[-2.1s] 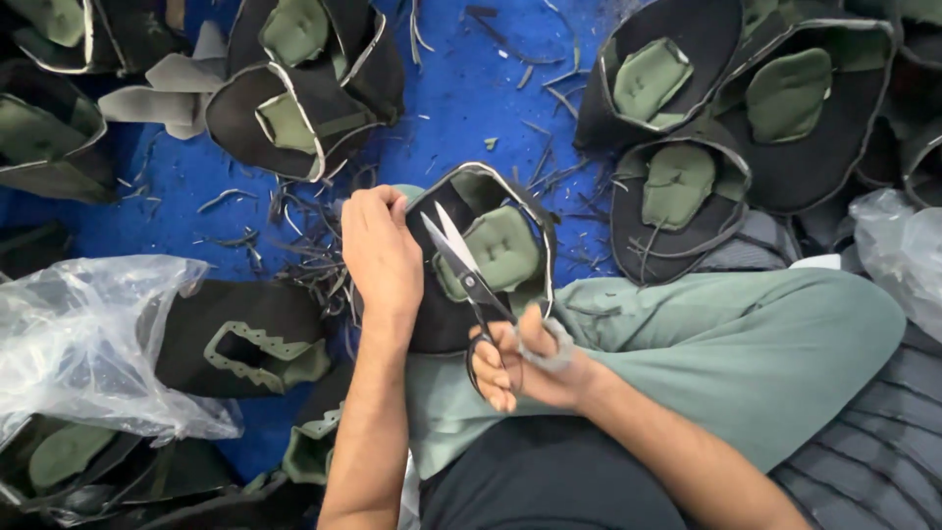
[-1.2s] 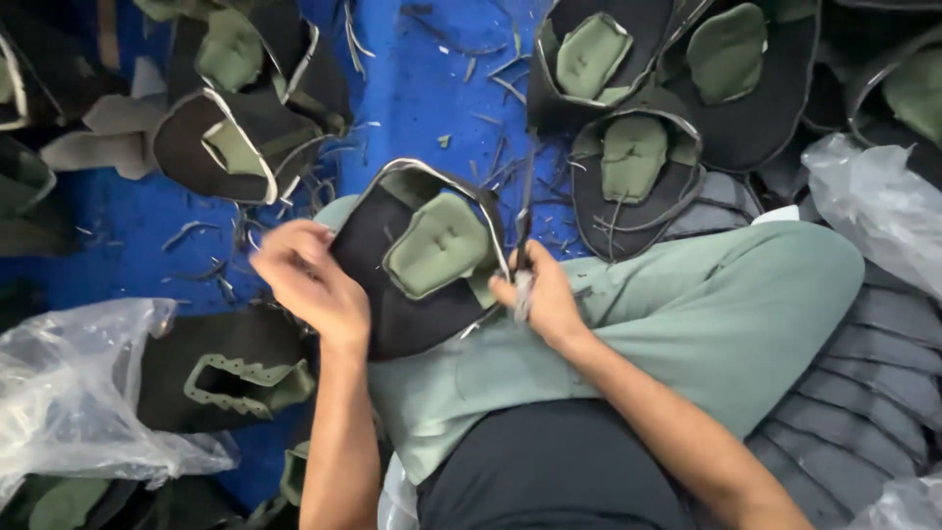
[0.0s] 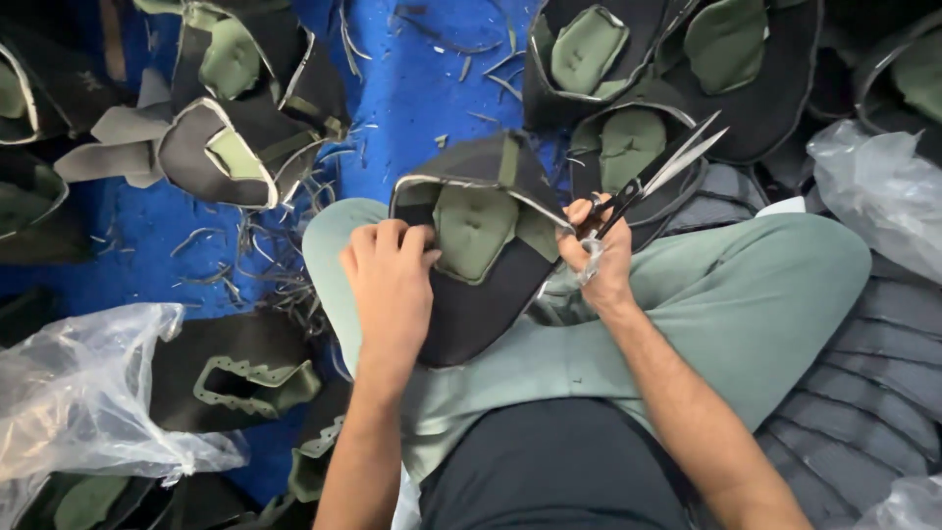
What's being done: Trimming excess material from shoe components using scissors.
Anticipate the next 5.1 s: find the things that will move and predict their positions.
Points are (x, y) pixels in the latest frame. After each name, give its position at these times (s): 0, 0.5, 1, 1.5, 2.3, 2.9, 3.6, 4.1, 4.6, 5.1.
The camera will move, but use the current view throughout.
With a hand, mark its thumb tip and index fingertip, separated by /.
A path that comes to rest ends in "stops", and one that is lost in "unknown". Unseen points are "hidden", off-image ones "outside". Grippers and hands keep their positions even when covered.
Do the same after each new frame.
black-handled metal scissors: (631, 191) (621, 193) (630, 186) (711, 138) (590, 186) (563, 212) (561, 206) (576, 199) (566, 182) (576, 191)
black shoe upper with green tongue: (474, 247) (464, 250) (469, 230) (500, 241) (402, 160) (368, 176) (373, 179) (397, 158) (430, 167) (455, 192)
left hand: (438, 255)/(427, 224) (345, 262)/(330, 238) (560, 328)/(544, 310) (372, 188)/(378, 174) (377, 209)/(382, 192) (369, 223)/(377, 203) (368, 213)/(384, 188) (383, 180)/(408, 151) (388, 173)/(417, 142) (383, 163)/(410, 130)
right hand: (555, 237)/(578, 221) (552, 235)/(574, 221) (557, 225)/(577, 215) (614, 184)/(630, 181) (539, 230)/(546, 228) (529, 267)/(570, 244) (531, 258)/(563, 258) (557, 243)/(600, 224) (582, 219)/(599, 221) (568, 231)/(602, 234)

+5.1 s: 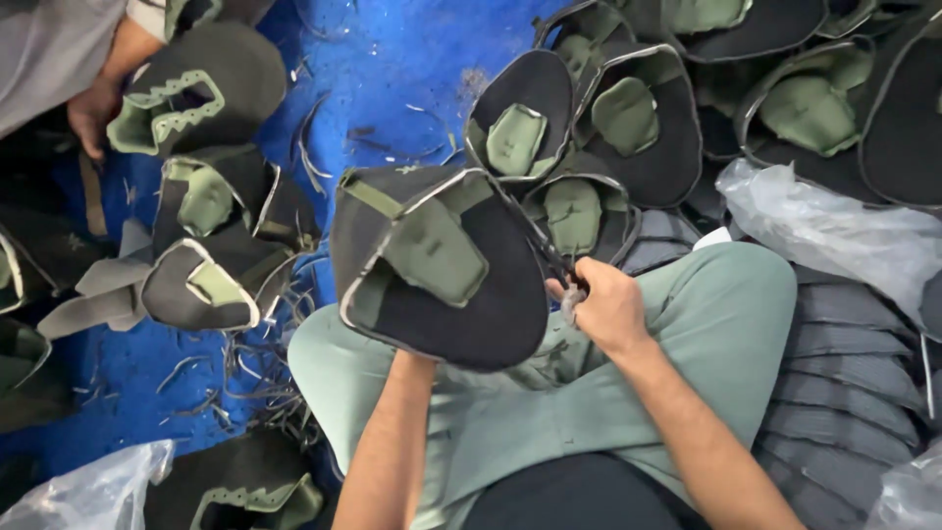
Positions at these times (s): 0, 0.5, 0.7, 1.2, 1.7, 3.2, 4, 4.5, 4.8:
black shoe upper with green tongue: (439, 268) (435, 264) (438, 264) (423, 273) (448, 305) (456, 298) (469, 297) stops
left hand: (369, 254)/(389, 221) (373, 276)/(393, 249) (375, 278)/(395, 252) (377, 278)/(393, 253) (379, 251)/(396, 221) (398, 246)/(410, 218) (403, 226)/(445, 215) (417, 225)/(452, 223) (423, 228)/(450, 227)

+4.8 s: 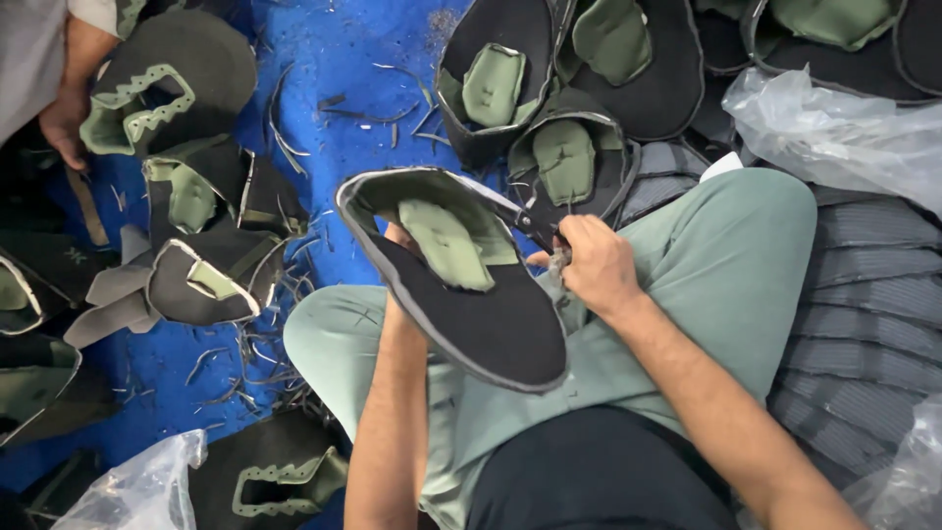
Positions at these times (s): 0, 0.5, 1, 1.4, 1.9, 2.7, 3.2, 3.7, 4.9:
black-handled metal scissors: (524, 221) (534, 215) (550, 175) (545, 239) (531, 228) (561, 224) (545, 216) (550, 216) (598, 189)
black shoe upper with green tongue: (456, 275) (458, 275) (494, 273) (416, 278) (474, 267) (375, 205) (420, 197) (438, 194) (478, 227)
left hand: (402, 213)/(432, 207) (436, 236)/(452, 225) (468, 235)/(475, 212) (439, 218)/(437, 200) (441, 220)/(445, 208) (448, 267)/(435, 234) (451, 271)/(439, 238) (436, 301)/(427, 268) (449, 313)/(444, 281)
right hand: (532, 254)/(566, 243) (533, 259)/(569, 240) (529, 239)/(533, 228) (532, 282)/(567, 262) (538, 257)/(578, 251) (542, 266)/(586, 252) (548, 251)/(578, 235) (556, 239)/(582, 246) (577, 244)/(622, 232)

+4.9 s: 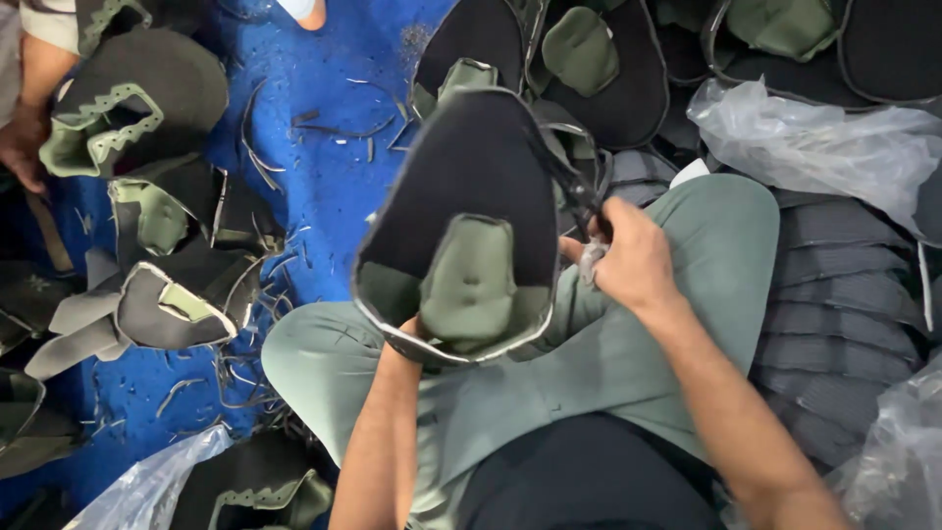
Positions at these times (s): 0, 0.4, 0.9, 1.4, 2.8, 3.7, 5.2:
black-handled metal scissors: (578, 188) (604, 192) (601, 166) (605, 165) (530, 273) (560, 184) (533, 210)
black shoe upper with green tongue: (464, 236) (474, 250) (476, 251) (515, 207) (476, 271) (487, 264) (483, 278)
left hand: (438, 321)/(432, 290) (457, 295)/(452, 262) (467, 278)/(460, 233) (459, 237)/(430, 200) (445, 238)/(441, 240) (447, 209)/(393, 154) (426, 185)/(423, 189)
right hand: (560, 242)/(602, 229) (583, 248)/(629, 224) (605, 220)/(648, 208) (571, 230)/(564, 210) (559, 305)/(578, 293) (536, 259)/(527, 238) (519, 274)/(517, 260)

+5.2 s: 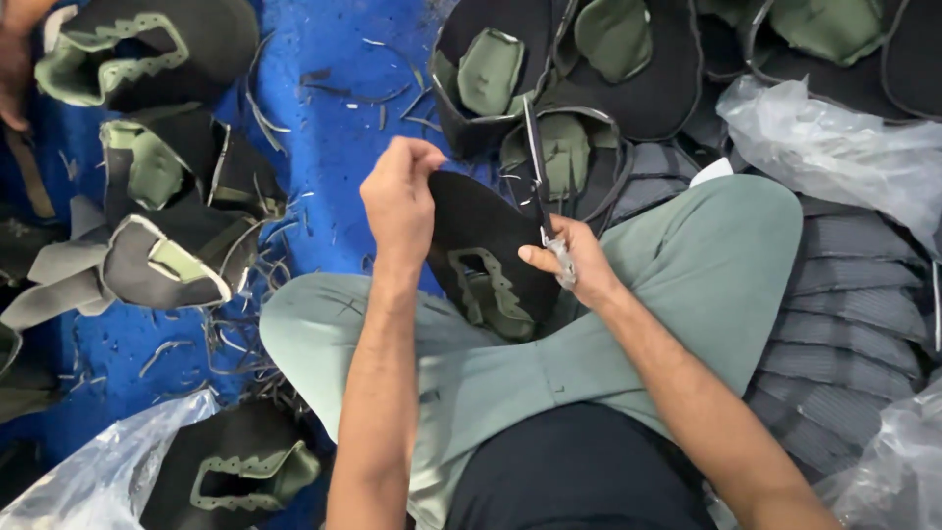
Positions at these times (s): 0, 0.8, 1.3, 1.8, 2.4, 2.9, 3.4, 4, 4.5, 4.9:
black-handled metal scissors: (542, 191) (624, 160) (579, 166) (663, 145) (644, 147) (616, 164) (574, 177) (470, 226) (385, 245) (437, 352)
black shoe upper with green tongue: (486, 258) (501, 208) (454, 151) (536, 169) (528, 165) (495, 157) (415, 135) (347, 246) (304, 281) (278, 293)
left hand: (435, 155)/(431, 159) (460, 183)/(453, 163) (422, 173)/(415, 146) (365, 174)/(371, 167) (449, 202)/(471, 167) (465, 214)/(478, 181) (432, 205)/(404, 148) (349, 299)/(308, 246) (334, 368)/(317, 337) (332, 369)/(319, 369)
right hand: (521, 256)/(520, 242) (587, 201)/(583, 192) (554, 208)/(548, 219) (594, 210)/(591, 182) (579, 214)/(579, 190) (558, 221)/(569, 208) (539, 236)/(545, 225) (435, 307)/(450, 280) (384, 326)/(396, 300) (502, 383)/(501, 390)

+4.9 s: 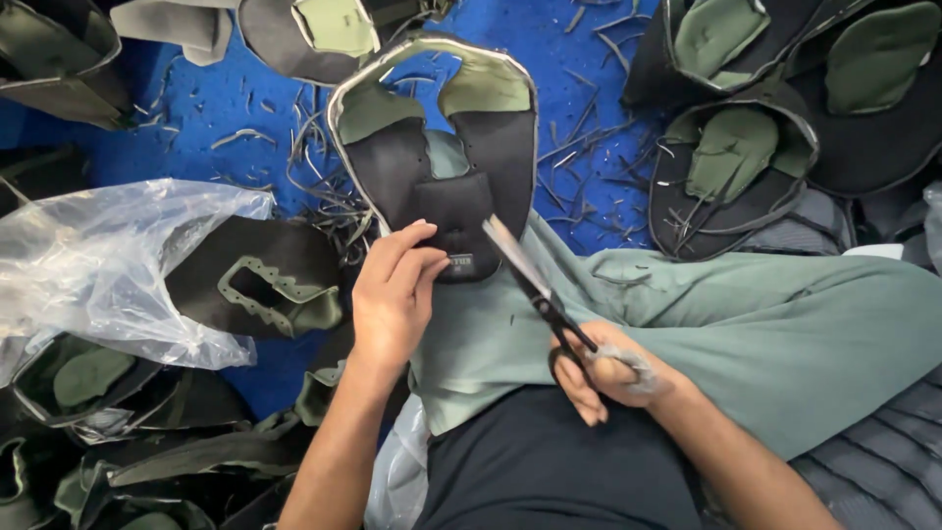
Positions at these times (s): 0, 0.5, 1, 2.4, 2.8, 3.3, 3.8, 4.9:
black-handled metal scissors: (545, 305) (511, 309) (554, 308) (614, 238) (549, 277) (572, 285) (589, 293) (651, 245)
black shoe upper with green tongue: (439, 159) (441, 161) (444, 161) (439, 160) (454, 161) (449, 165) (447, 168) (516, 265)
left hand: (440, 262)/(434, 254) (434, 253)/(432, 245) (477, 238)/(474, 226) (507, 292)/(481, 220) (480, 253)/(474, 222) (499, 266)/(487, 229) (501, 268)/(487, 230) (453, 265)/(500, 188)
right hand: (607, 371)/(579, 374) (564, 355)/(568, 375) (628, 354)/(591, 378) (589, 278)/(573, 297) (544, 326)/(577, 309) (588, 327)/(618, 326) (579, 343)/(620, 329) (597, 254)/(585, 246)

